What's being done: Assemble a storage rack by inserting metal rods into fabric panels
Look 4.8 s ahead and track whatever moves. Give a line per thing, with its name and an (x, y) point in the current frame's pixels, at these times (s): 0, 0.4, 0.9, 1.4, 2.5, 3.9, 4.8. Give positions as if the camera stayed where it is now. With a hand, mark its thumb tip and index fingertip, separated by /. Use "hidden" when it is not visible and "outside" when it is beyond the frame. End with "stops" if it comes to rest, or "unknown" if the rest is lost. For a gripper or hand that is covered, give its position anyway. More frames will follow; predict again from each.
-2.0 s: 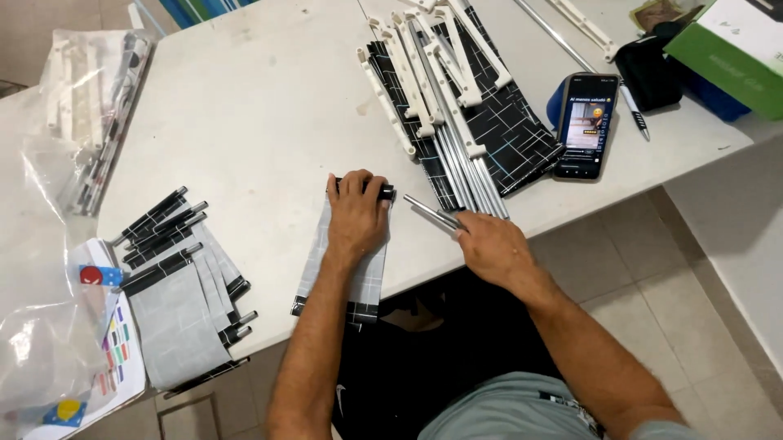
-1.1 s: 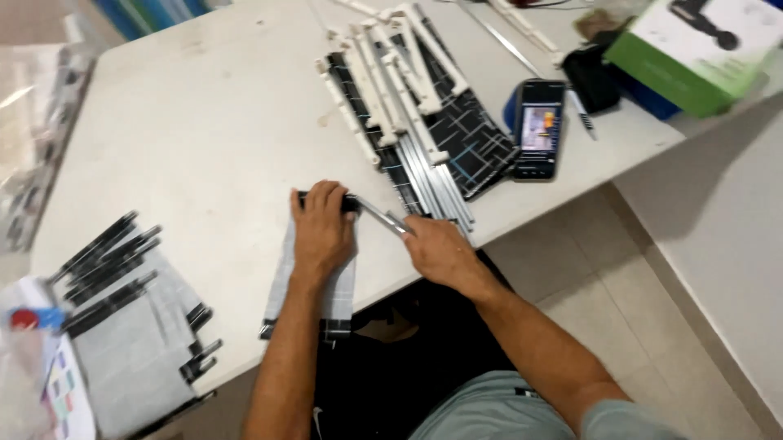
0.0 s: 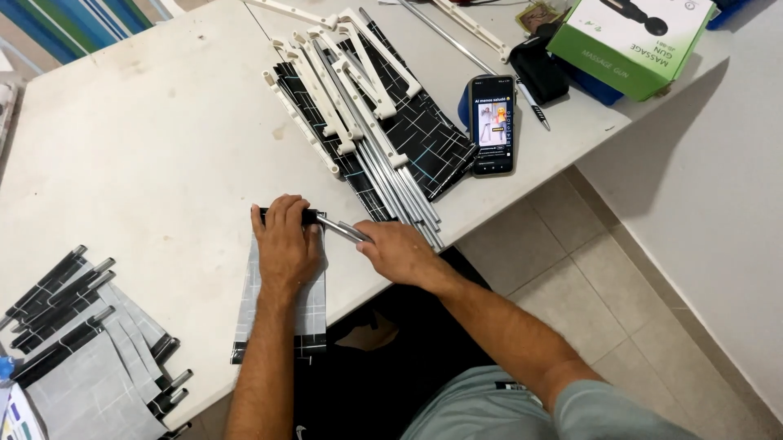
grey fabric panel with black hems: (297, 303) (298, 302) (298, 304) (299, 305) (280, 287) (279, 290) (305, 277)
short metal rod: (345, 232) (343, 220) (344, 226) (345, 228) (352, 215) (322, 202) (306, 201)
short metal rod: (360, 232) (355, 219) (356, 225) (357, 225) (384, 219) (347, 185) (349, 183)
left hand: (315, 226)/(307, 205) (311, 221)/(302, 203) (312, 222)/(306, 205) (307, 223)/(307, 206) (321, 231)/(301, 208) (321, 228)/(298, 215) (305, 207)/(299, 203)
right hand: (359, 246)/(357, 239) (359, 236)/(358, 230) (359, 243)/(362, 237) (360, 241)/(361, 235) (390, 236)/(379, 226) (368, 173)/(342, 179) (365, 178)/(348, 183)

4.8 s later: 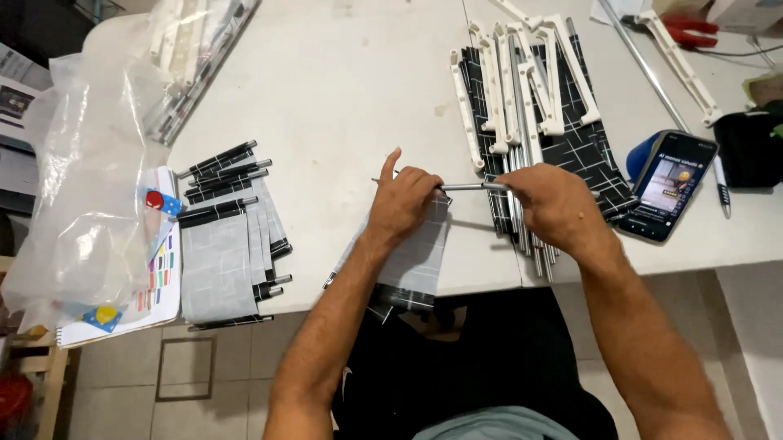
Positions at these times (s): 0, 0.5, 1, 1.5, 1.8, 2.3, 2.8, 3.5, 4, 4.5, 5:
grey fabric panel with black hems: (414, 251) (424, 247) (408, 243) (406, 229) (407, 226) (406, 225) (407, 226) (413, 228) (408, 225) (393, 204) (185, 158)
short metal rod: (459, 187) (417, 184) (381, 182) (401, 177) stops
short metal rod: (499, 186) (460, 149) (496, 230) (493, 294) (485, 294) (479, 294) (475, 297) (460, 290) (445, 269) (357, 207) (304, 195)
left hand: (443, 190)/(438, 183) (454, 182)/(448, 184) (419, 199)/(418, 181) (446, 297)/(441, 282) (443, 290)/(439, 285) (446, 293)/(440, 283) (445, 294)/(440, 282) (446, 299)/(443, 282) (440, 273)/(433, 269) (405, 215)/(400, 211) (169, 134)/(155, 137)
right hand: (518, 188)/(498, 186) (449, 169)/(444, 164) (499, 235)/(485, 226) (500, 304)/(492, 288) (493, 304)/(487, 288) (490, 303)/(482, 290) (490, 304)/(481, 292) (485, 288)/(478, 288) (473, 258)/(475, 249) (459, 254)/(454, 225) (440, 267)/(437, 254)

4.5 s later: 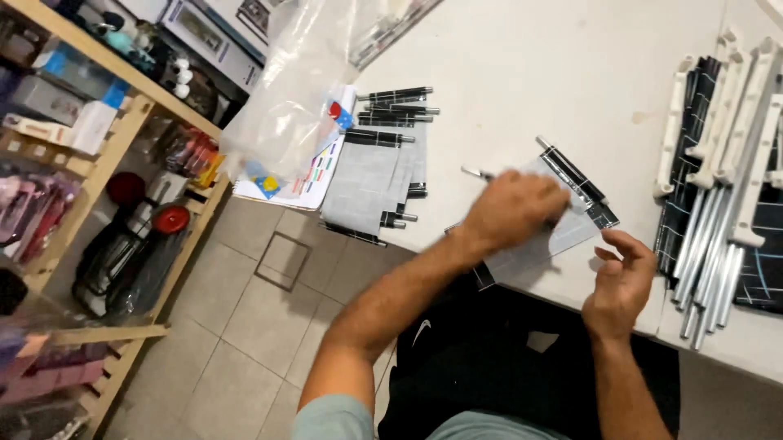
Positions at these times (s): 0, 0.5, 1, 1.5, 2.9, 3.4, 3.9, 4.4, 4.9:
grey fabric panel with black hems: (548, 189) (394, 74) (399, 162) stops
grey fabric panel with black hems: (538, 244) (538, 244) (598, 234) (654, 188) (663, 165) (651, 178) (644, 210) (644, 239) (655, 233)
short metal rod: (502, 182) (458, 152) (415, 122) stops
short metal rod: hidden hidden hidden hidden outside outside outside outside (606, 289)
short metal rod: hidden hidden hidden hidden outside outside outside outside (621, 315)
left hand: (562, 203)/(559, 197) (398, 47)/(388, 46) (471, 273)/(495, 253) (579, 250)/(579, 228) (575, 249)/(572, 227) (574, 254)/(573, 227) (573, 256)/(571, 231) (534, 283)/(545, 265) (550, 308)/(559, 288)
right hand: (611, 261)/(612, 234) (572, 270)/(572, 257) (580, 277)/(575, 267) outside outside outside outside outside (616, 322)/(603, 311)

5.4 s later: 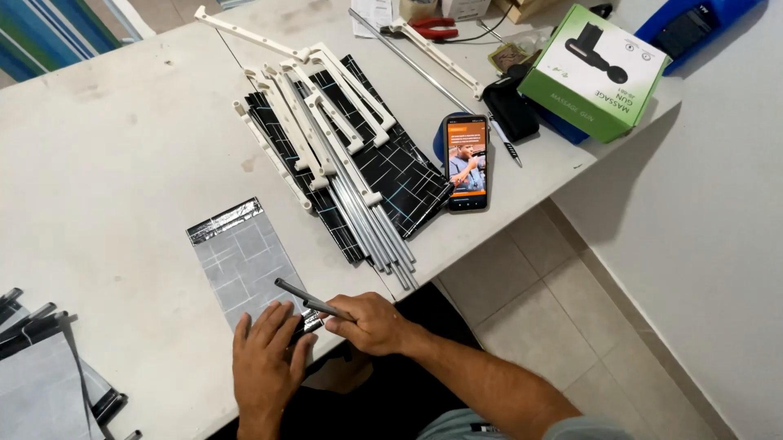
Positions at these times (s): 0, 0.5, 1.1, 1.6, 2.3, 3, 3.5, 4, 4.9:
grey fabric panel with black hems: (252, 269) (263, 288) (252, 277) stops
short metal rod: (333, 312) (334, 305) (341, 295) stops
left hand: (311, 336)/(299, 316) (321, 359)/(312, 340) (308, 341)/(299, 325) stops
right hand: (326, 324)/(321, 317) (326, 319)/(322, 313) (336, 313)/(333, 301) stops

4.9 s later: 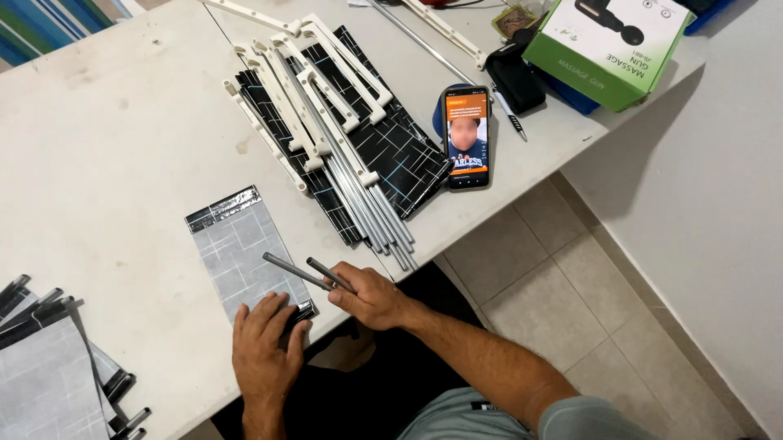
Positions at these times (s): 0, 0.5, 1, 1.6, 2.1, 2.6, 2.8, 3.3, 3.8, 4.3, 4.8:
grey fabric panel with black hems: (247, 258) (248, 257) (248, 257) (248, 258) (244, 257) (229, 268) (228, 267) (250, 269) (237, 286) (236, 288) (229, 283)
short metal rod: (298, 273) (298, 273) (296, 274) (296, 274) (323, 293) (344, 306) (342, 308) (313, 315) (285, 339) stops
short metal rod: (332, 275) (331, 276) (330, 276) (330, 276) (354, 291) (370, 303) (368, 304) (317, 301) (351, 268) (336, 248) (319, 251)
left hand: (305, 321)/(295, 308) (305, 321)/(295, 308) (305, 320)/(295, 308) (305, 320)/(295, 308) (306, 317)/(298, 309) (301, 314)/(292, 310) (301, 314)/(292, 310) (318, 320)/(308, 310) (316, 324)/(301, 316) (252, 204)/(251, 188) (250, 211)/(252, 199)
right hand: (327, 295)/(328, 287) (327, 294)/(329, 289) (327, 295)/(329, 290) (328, 295)/(322, 285) (357, 308)/(354, 303) (378, 317)/(374, 314) (377, 317)/(377, 318) (334, 307)/(326, 306) (333, 282)/(329, 282) (342, 263)/(336, 269) (339, 258)/(330, 267)

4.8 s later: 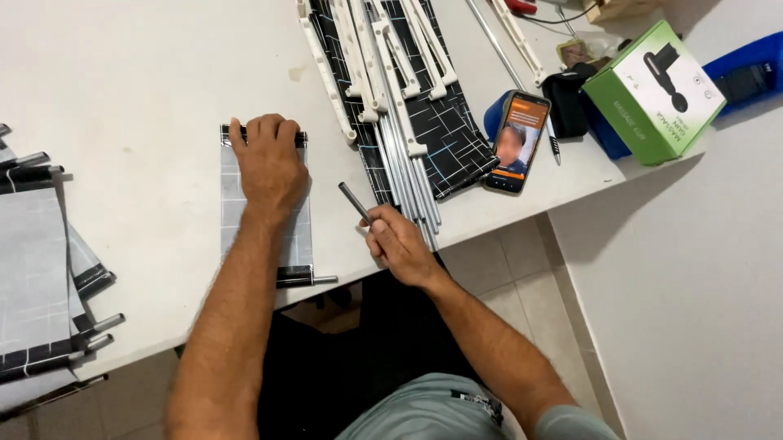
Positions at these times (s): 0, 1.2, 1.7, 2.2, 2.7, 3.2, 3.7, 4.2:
grey fabric panel with black hems: (267, 208) (267, 218) (298, 229) (220, 350) outside (31, 285) stops
short metal rod: (358, 205) (314, 128) (294, 140) (122, 324) outside hidden hidden hidden
left hand: (288, 145)/(295, 132) (298, 138)/(303, 131) (337, 136)/(339, 133) (197, 297)/(213, 277) outside (316, 180)/(303, 155) (320, 147)/(312, 142) (325, 155)/(323, 151)
right hand: (380, 218)/(362, 225) (347, 124)/(343, 124) (336, 104)/(330, 80) (343, 218)/(330, 213) (333, 244)/(326, 239) (335, 250)/(333, 250) (329, 251)/(328, 252) (320, 252)/(320, 255)

